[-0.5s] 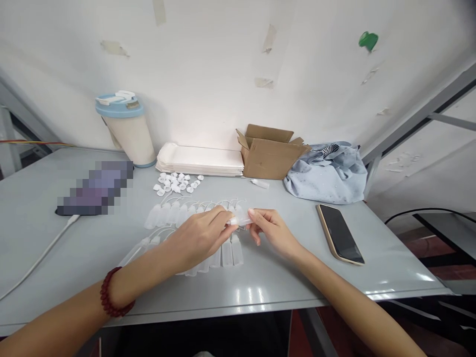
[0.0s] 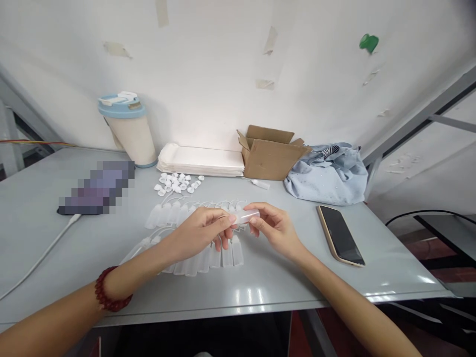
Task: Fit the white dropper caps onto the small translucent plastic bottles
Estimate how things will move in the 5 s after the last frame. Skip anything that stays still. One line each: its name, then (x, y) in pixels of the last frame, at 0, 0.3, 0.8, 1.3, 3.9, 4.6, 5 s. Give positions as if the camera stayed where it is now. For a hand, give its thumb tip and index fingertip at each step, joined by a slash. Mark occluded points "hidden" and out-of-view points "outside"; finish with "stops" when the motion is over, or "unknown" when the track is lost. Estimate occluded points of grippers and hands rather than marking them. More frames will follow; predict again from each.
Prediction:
small translucent plastic bottle: (248, 216) (248, 218) (245, 220) (246, 219) (265, 191) stops
white dropper cap: (234, 219) (234, 222) (235, 223) (233, 223) (257, 187) stops
left hand: (238, 217)/(231, 239) (238, 225)/(235, 236) (236, 226)/(234, 232) (238, 222)/(221, 247) unknown
right hand: (250, 217)/(244, 212) (250, 218)/(244, 218) (250, 211)/(246, 222) (248, 219)/(241, 219) (254, 201)/(252, 197) (245, 214)/(241, 199) (249, 209)/(246, 202)

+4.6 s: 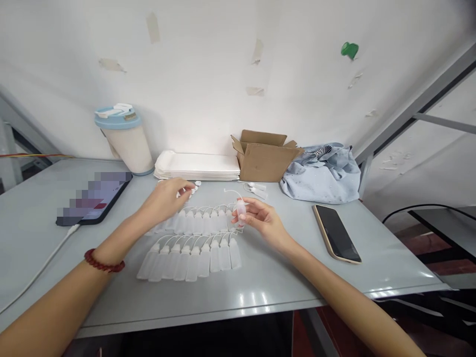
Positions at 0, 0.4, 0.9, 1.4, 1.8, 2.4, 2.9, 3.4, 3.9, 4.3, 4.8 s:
small translucent plastic bottle: (241, 209) (245, 208) (243, 212) (242, 212) (235, 220) (234, 224) (236, 225) stops
white dropper cap: hidden hidden hidden (198, 195) (220, 218) (225, 219) (227, 222) stops
left hand: (195, 192)/(196, 192) (188, 196)/(192, 195) (186, 197)/(190, 200) (205, 197)/(205, 198) (228, 221)/(221, 220) (228, 221)/(232, 219) (231, 224)/(225, 227) (231, 223)/(226, 226) (230, 226)/(233, 230) (230, 229)/(233, 233) (231, 227)/(228, 240)
right hand: (240, 217)/(236, 203) (244, 212)/(241, 205) (241, 214)/(238, 209) (240, 216)/(237, 209) (237, 227)/(230, 216) (234, 230)/(226, 222) (237, 226)/(232, 217) (239, 223)/(234, 218) stops

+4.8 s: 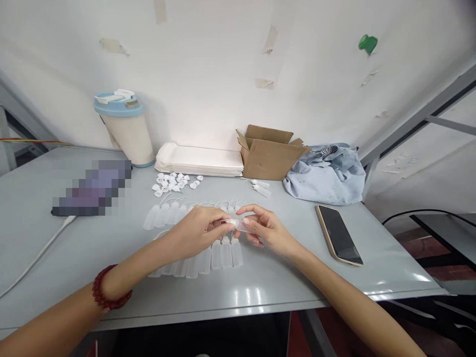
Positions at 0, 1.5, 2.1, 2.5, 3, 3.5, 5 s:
left hand: (235, 224)/(232, 237) (234, 220)/(230, 234) (230, 219)/(230, 228) (232, 219)/(231, 226) (236, 226)/(223, 244) (235, 222)/(229, 238) (233, 232)/(227, 236)
right hand: (244, 219)/(237, 216) (247, 218)/(239, 215) (246, 216)/(240, 216) (251, 213)/(243, 214) (250, 214)/(245, 222) (249, 213)/(249, 227) (245, 217)/(245, 225)

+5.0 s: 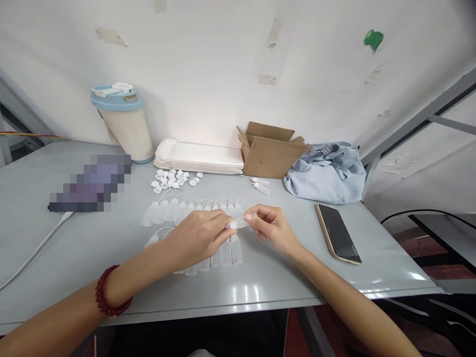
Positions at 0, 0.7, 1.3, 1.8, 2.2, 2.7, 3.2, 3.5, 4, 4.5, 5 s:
small translucent plastic bottle: (242, 222) (258, 190) (261, 193) stops
white dropper cap: (234, 224) (250, 186) stops
white dropper cap: hidden hidden hidden (189, 181) (202, 187) (222, 204) (230, 209) (232, 211) (233, 212) (232, 214) (232, 216)
left hand: (233, 229)/(226, 233) (178, 184)/(182, 183) (178, 188)/(182, 189) (192, 184)/(191, 180) (208, 187)/(208, 192) (225, 202)/(223, 201) (233, 209)/(231, 206) (235, 212)/(231, 207) (234, 211)/(229, 211) (236, 217)/(232, 221) (236, 214)/(227, 234)
right hand: (245, 215)/(244, 223) (262, 193)/(260, 189) (260, 195)/(262, 192) (247, 209)/(242, 209) (242, 216)/(236, 218) (243, 220)/(237, 216) (242, 234)/(232, 238) (245, 228)/(238, 236) (248, 216)/(245, 226) stops

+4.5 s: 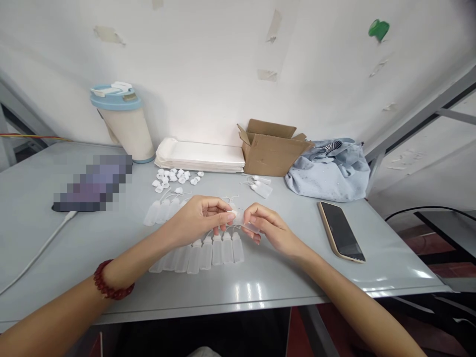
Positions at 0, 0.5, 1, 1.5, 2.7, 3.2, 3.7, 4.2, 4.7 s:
small translucent plastic bottle: (238, 218) (240, 220) (244, 223) (245, 223) (244, 215) stops
left hand: (238, 215)/(234, 220) (237, 212)/(229, 233) (238, 216)/(228, 234) (237, 215)/(220, 235) (235, 212)/(226, 231) (234, 216)/(223, 231) (236, 215)/(230, 224) (237, 218)/(221, 238) (232, 218)/(228, 222)
right hand: (249, 217)/(247, 226) (249, 216)/(247, 224) (248, 216)/(246, 224) (248, 216)/(246, 222) (244, 218)/(237, 212) (246, 214)/(243, 222) (249, 211)/(246, 222) (247, 217)/(241, 217) (251, 209)/(244, 213)

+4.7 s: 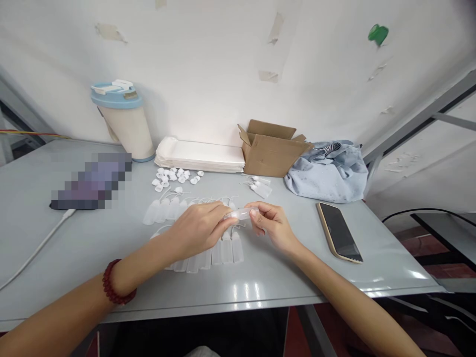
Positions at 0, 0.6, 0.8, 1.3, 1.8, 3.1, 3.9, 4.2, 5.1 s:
small translucent plastic bottle: (244, 214) (263, 195) (265, 193) stops
small translucent plastic bottle: (237, 250) (237, 250) (237, 250) (237, 250) (237, 250) (246, 229) (237, 226) (241, 227) (245, 228)
white dropper cap: (234, 215) (254, 192) (255, 189) stops
white dropper cap: hidden hidden hidden hidden hidden (223, 209) (231, 219) stops
left hand: (231, 218)/(228, 221) (207, 191)/(208, 185) (198, 183)/(197, 177) (173, 176)/(175, 177) (178, 187)/(182, 189) (227, 209)/(227, 207) (236, 221)/(231, 225) (236, 221)/(231, 223) (237, 221)/(237, 229)
right hand: (250, 209)/(243, 213) (261, 198)/(258, 192) (263, 195)/(262, 190) (267, 193)/(264, 187) (247, 216)/(246, 219) (246, 236)/(244, 233) (246, 233)/(244, 238) (244, 228)/(246, 230) (245, 223)/(248, 224)

